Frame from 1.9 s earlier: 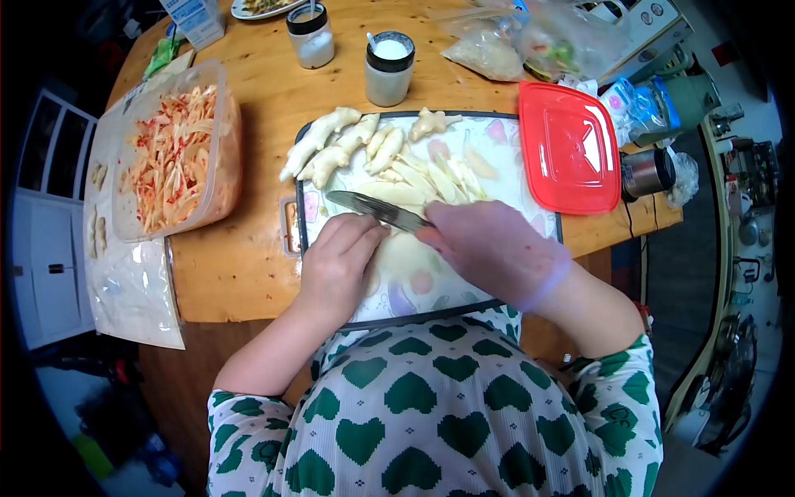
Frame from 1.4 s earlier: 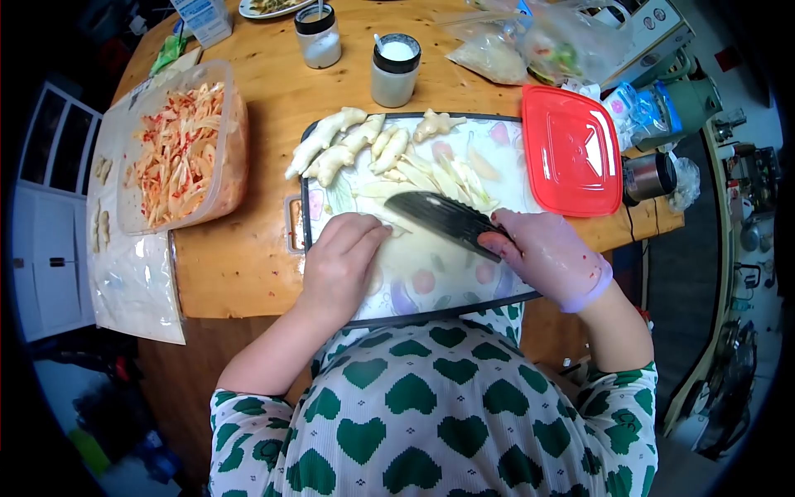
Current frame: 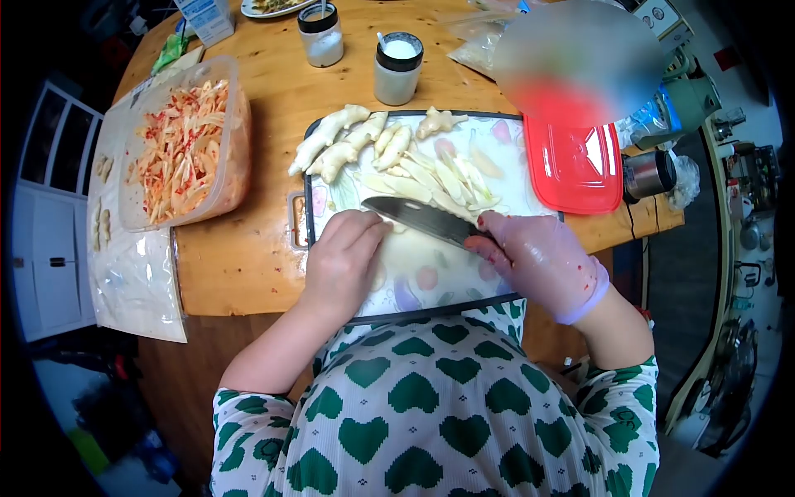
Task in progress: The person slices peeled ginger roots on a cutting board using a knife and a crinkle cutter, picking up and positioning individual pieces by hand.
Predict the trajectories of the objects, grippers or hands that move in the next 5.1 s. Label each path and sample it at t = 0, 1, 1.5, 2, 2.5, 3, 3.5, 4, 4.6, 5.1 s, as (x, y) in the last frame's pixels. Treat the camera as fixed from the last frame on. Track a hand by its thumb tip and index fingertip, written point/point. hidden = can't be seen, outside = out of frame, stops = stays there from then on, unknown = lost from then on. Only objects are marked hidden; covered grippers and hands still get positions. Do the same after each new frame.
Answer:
black ridged cleaver knife: (422, 219) (426, 214) (385, 211) (422, 212) (393, 215) (421, 212) (399, 223) (373, 207) (402, 224) (398, 226)
left hand: (378, 242)/(385, 228) (380, 237)/(384, 229) (380, 239)/(382, 230) (377, 238)/(380, 231) (377, 240)/(379, 231) (380, 252)/(382, 237) (370, 259)/(380, 236) (373, 256)/(380, 240) stops
right hand: (470, 244)/(490, 242) (472, 240)/(488, 241) (427, 234)/(447, 233) (467, 237)/(486, 237) (437, 240)/(457, 237) (457, 233)/(476, 241) (445, 248)/(469, 244) (420, 231)/(441, 226) (450, 252)/(472, 252) (450, 256)/(463, 253)

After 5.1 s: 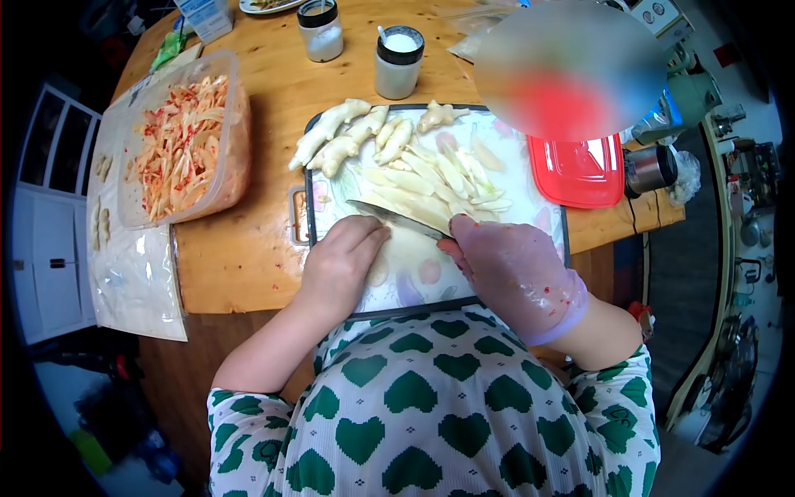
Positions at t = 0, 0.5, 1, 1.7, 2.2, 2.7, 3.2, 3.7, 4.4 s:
black ridged cleaver knife: (400, 220) (454, 194) (508, 165) (536, 153) (503, 197) (461, 204) (430, 210) (432, 219) (411, 201)
peeled ginger piece: (388, 226) (384, 211) (416, 189) hidden hidden hidden hidden hidden hidden
knobby ginger root: (439, 116) (439, 116) (439, 116) (445, 115) (403, 106) (391, 218) (397, 222) stops
left hand: (377, 248)/(384, 233) (378, 235)/(380, 230) (400, 197)/(387, 184) (435, 132)/(427, 116) (399, 121)/(387, 91) (375, 239)/(379, 219) (387, 239)/(388, 225) (385, 234)/(386, 223) (380, 239)/(388, 225)
right hand: (453, 249)/(466, 247) (495, 212)/(509, 218) (539, 195)/(540, 205) (560, 185)/(559, 200) (542, 223)/(548, 228) (501, 217)/(512, 217) (480, 236)/(499, 236) (482, 244)/(501, 245) (453, 220)/(469, 225)

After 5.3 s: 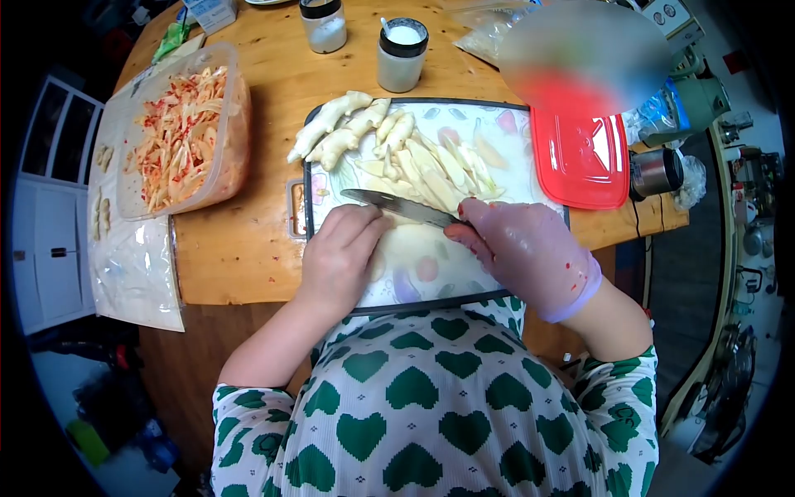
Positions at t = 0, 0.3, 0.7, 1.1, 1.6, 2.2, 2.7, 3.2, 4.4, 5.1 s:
black ridged cleaver knife: (400, 206) (415, 215) (410, 199) (418, 213) (391, 204) (433, 203) (382, 202) (417, 209) (417, 207) (392, 206)
right hand: (453, 234)/(476, 233) (460, 239)/(485, 238) (450, 220)/(471, 223) (467, 236)/(487, 235) (441, 230)/(463, 227) (473, 222)/(487, 230) (430, 228)/(449, 227) (468, 234)/(488, 233) (466, 234)/(487, 229) (441, 235)/(457, 228)

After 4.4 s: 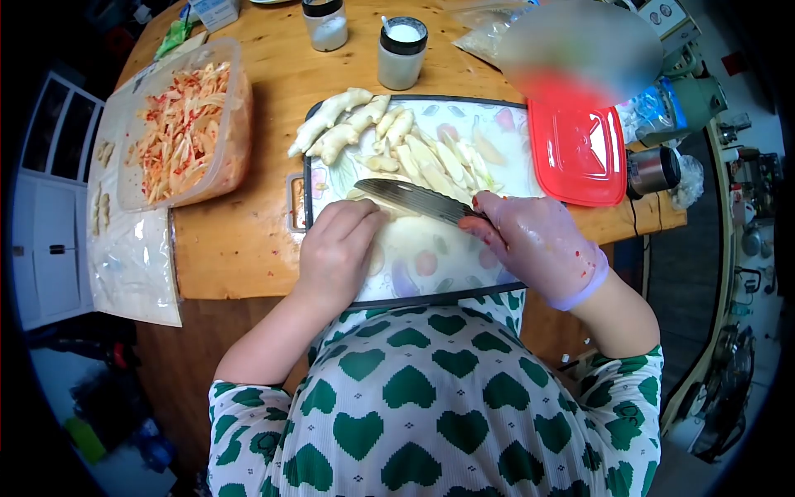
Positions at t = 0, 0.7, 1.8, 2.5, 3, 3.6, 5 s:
black ridged cleaver knife: (416, 200) (391, 199) (386, 201) (484, 180) (409, 221) (421, 236) (451, 180)
left hand: (372, 231)/(381, 217) (367, 239)/(379, 217) (369, 235)/(380, 225) (384, 228)/(380, 205) (377, 245)/(361, 242) (354, 252)/(343, 242) (321, 206)/(315, 183)
right hand: (464, 227)/(485, 223) (440, 228)/(456, 222) (443, 231)/(453, 226) (530, 214)/(542, 211) (458, 244)/(472, 245) (491, 261)/(483, 259) (496, 214)/(509, 218)

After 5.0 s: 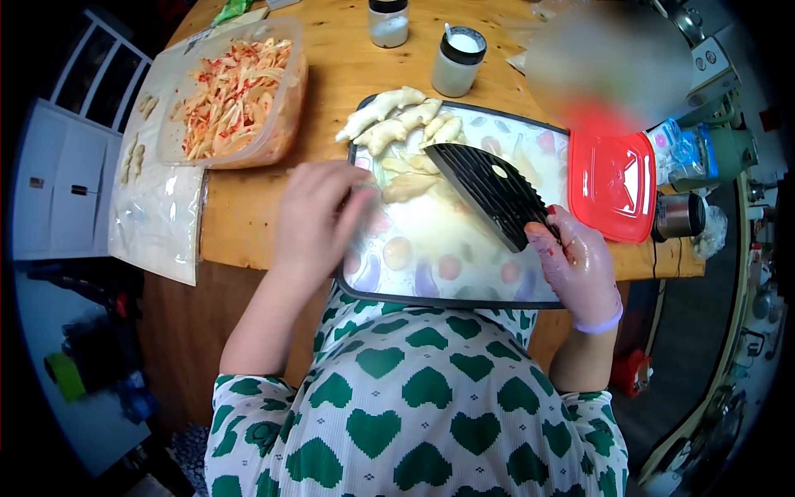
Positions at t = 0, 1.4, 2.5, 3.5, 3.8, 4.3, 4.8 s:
black ridged cleaver knife: (491, 190) (455, 191) (429, 182) (460, 206) (450, 204) (469, 201) (419, 183)
knobby ginger root: (407, 188) (428, 199) (431, 202) (434, 212) stops
left hand: (362, 194)/(360, 170) (409, 208)/(411, 200) (419, 202)/(417, 196) (421, 214)/(427, 207) stops
right hand: (528, 229)/(538, 236) (495, 224)/(512, 225) (465, 225)/(472, 222) (500, 240)/(515, 246) (488, 243)/(498, 244) (506, 236)/(520, 244) (464, 229)/(470, 228)

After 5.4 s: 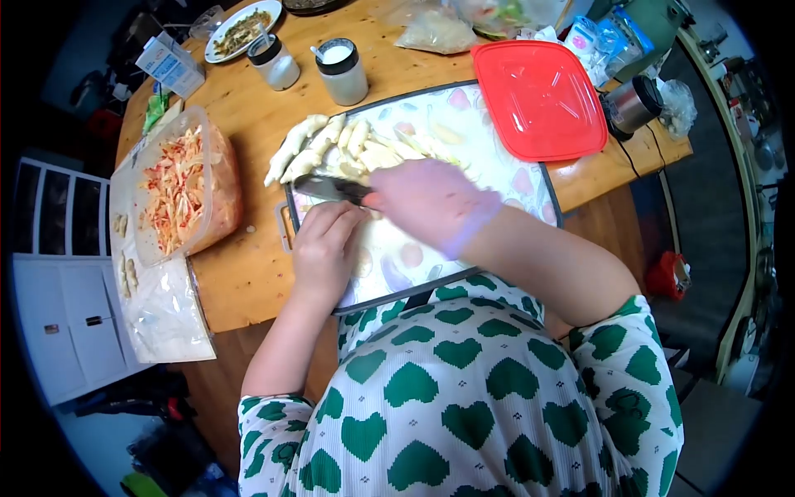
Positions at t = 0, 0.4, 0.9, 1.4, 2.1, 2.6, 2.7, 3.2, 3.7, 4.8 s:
black ridged cleaver knife: (333, 189) (409, 185) (400, 173) (396, 172) (378, 177) (382, 171) (394, 159) (426, 167) (446, 151) (417, 160)
knobby ginger root: (370, 214) (371, 218) (364, 224) (339, 220) (339, 217) (277, 180) (266, 173) stops
thin ginger slice: hidden hidden hidden hidden hidden hidden hidden (385, 201) (403, 200) (314, 187)
left hand: (357, 225)/(359, 215) (353, 228)/(347, 231) (329, 244)/(321, 255) (317, 231)/(306, 241) (293, 229)/(256, 217) (249, 208)/(238, 202) (281, 191)/(269, 183) (321, 153)/(310, 138) (385, 210)/(388, 194) (309, 197)/(315, 182)
right hand: (377, 202)/(391, 201) (454, 203)/(470, 207) (444, 193)/(453, 196) (435, 192)/(455, 199) (414, 191)/(439, 201) (421, 184)/(440, 197) (431, 173)/(449, 185) (469, 184)/(484, 191) (486, 173)/(500, 182) (462, 179)/(481, 188)

